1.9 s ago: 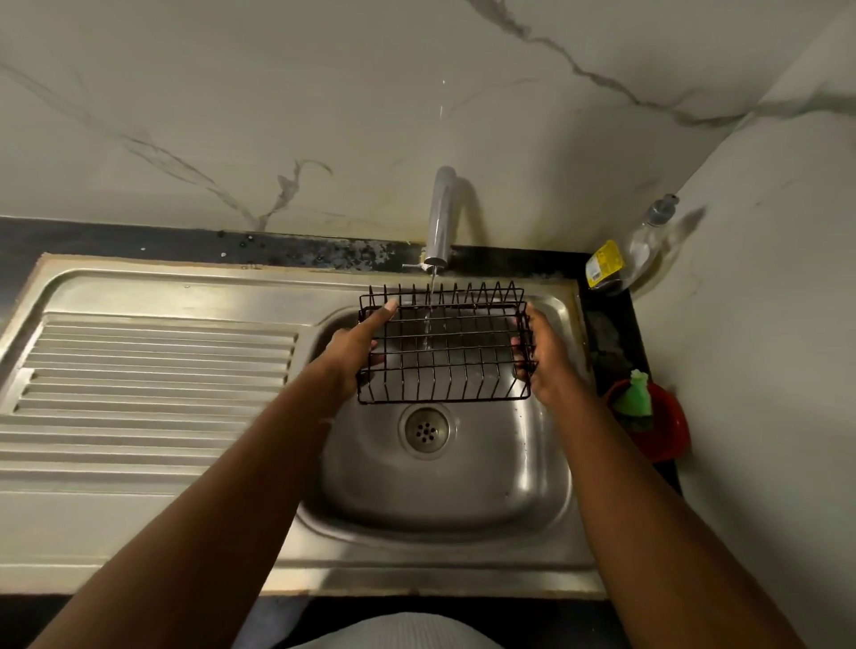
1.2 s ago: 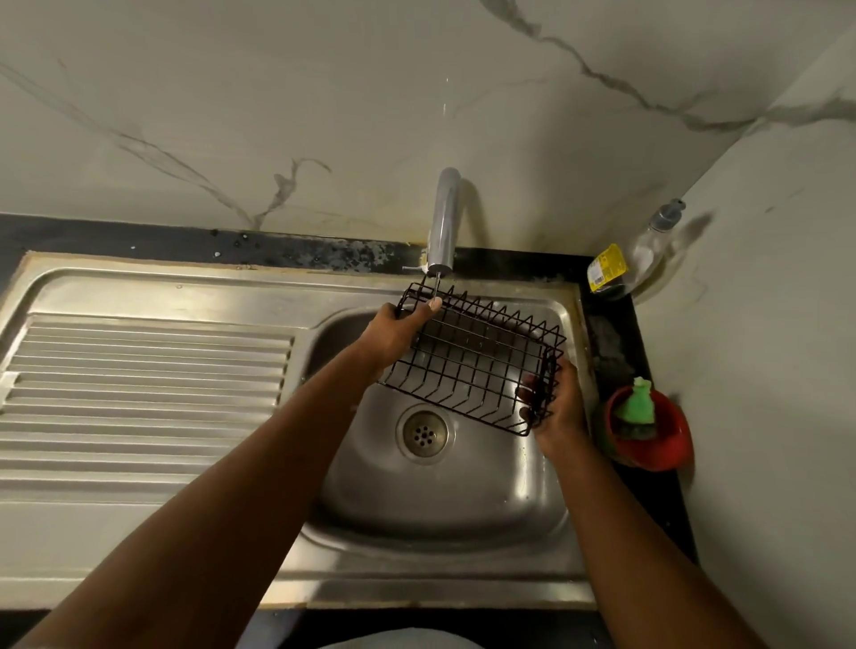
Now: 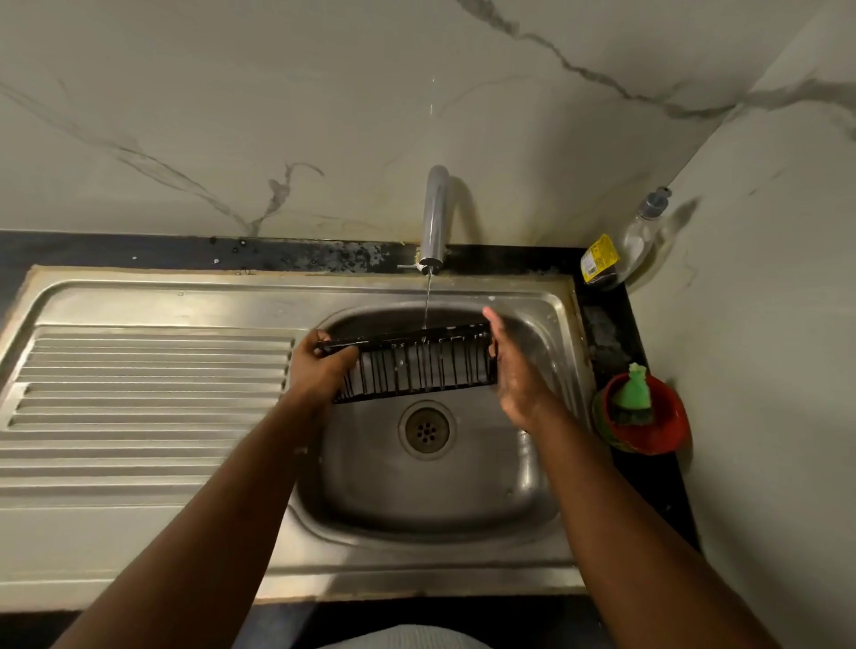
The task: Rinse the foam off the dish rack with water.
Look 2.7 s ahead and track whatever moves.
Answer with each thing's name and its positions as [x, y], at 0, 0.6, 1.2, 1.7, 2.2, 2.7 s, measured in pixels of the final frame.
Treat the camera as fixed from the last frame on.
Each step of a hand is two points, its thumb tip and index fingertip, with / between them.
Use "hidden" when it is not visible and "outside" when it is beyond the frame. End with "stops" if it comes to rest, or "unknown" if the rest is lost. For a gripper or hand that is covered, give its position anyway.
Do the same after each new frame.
black wire dish rack: [412, 363] [391, 360] [416, 366] [421, 367] [420, 368] [444, 372]
left hand: [355, 353]/[345, 340] [338, 381]/[335, 372] [362, 332]/[384, 332] [381, 294]/[391, 328] [334, 309]/[367, 344] [384, 299]/[398, 341]
right hand: [491, 321]/[482, 310] [412, 312]/[428, 291] [388, 321]/[410, 322] [456, 286]/[450, 314] [449, 287]/[440, 317] [409, 309]/[425, 333]

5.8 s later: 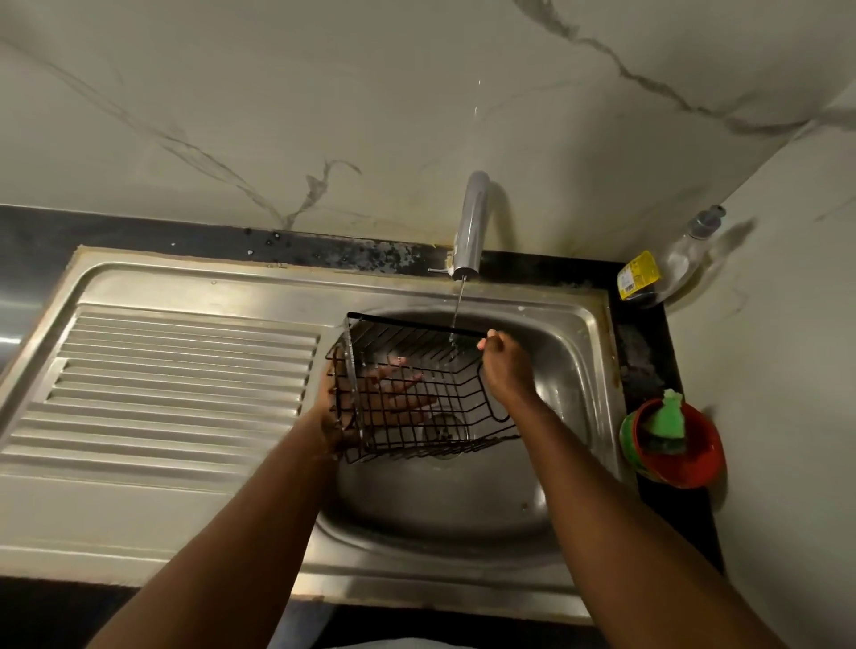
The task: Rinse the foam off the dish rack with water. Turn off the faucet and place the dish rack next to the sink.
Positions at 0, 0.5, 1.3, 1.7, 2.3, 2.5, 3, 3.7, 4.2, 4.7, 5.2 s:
black wire dish rack: [421, 388] [483, 391] [451, 406] [450, 406] [449, 406] [449, 406] [449, 406] [448, 412] [451, 417] [455, 414] [442, 426]
chrome faucet handle: [439, 270] [439, 270] [439, 270] [439, 270] [438, 271] [448, 265] hidden hidden [458, 262] stops
left hand: [346, 364]/[372, 390] [420, 362]/[424, 365] [387, 399]/[386, 397] [405, 374]/[377, 372] [399, 337]/[381, 332] [403, 337]/[388, 329] [406, 357]/[394, 364] [384, 354]/[384, 386] [368, 382]/[389, 398] [382, 354]/[383, 346] [383, 376]/[382, 369]
right hand: [496, 331]/[482, 349] [575, 353]/[572, 356] [522, 389]/[525, 380] [503, 353]/[512, 338] [437, 278]/[434, 265] [448, 276]/[447, 260] [507, 313]/[509, 311] [540, 371]/[513, 398] [532, 408]/[523, 407] [558, 374]/[569, 351] [523, 456]/[514, 433]

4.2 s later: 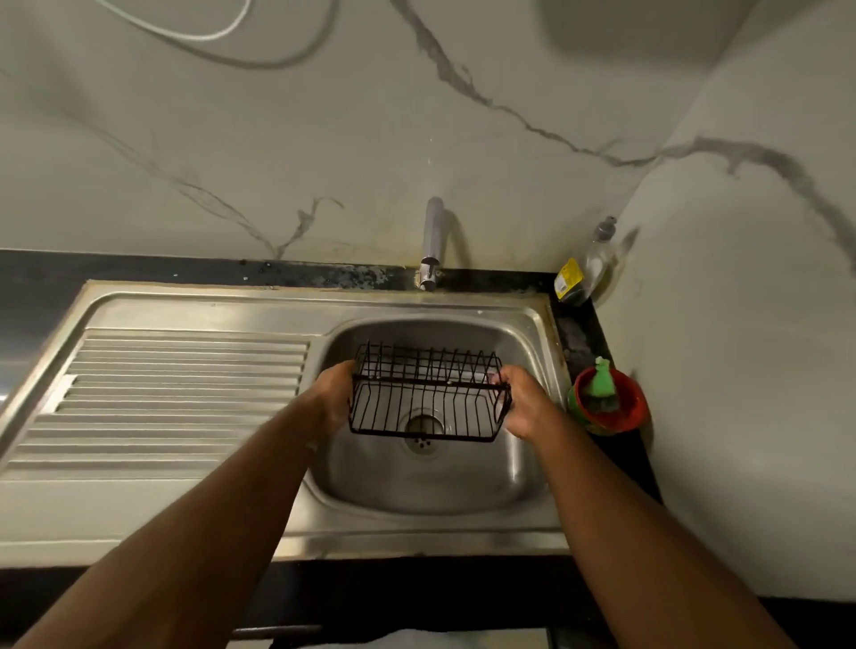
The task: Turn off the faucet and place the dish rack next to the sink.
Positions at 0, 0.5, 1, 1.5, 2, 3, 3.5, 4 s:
black wire dish rack: [428, 393] [430, 370] [421, 389] [444, 341] [431, 408] [260, 378] [179, 396] [177, 402]
left hand: [356, 368]/[375, 381] [370, 323]/[370, 325] [371, 349]/[368, 355] [408, 325]/[364, 303] [406, 370]/[363, 365] [205, 339]/[178, 346] [120, 366]/[91, 372] [127, 369]/[91, 375]
right hand: [494, 382]/[487, 381] [501, 319]/[513, 317] [485, 397]/[479, 389] [502, 343]/[541, 335] [487, 387]/[505, 400] [314, 351]/[361, 352] [229, 362]/[285, 365] [232, 368]/[282, 358]

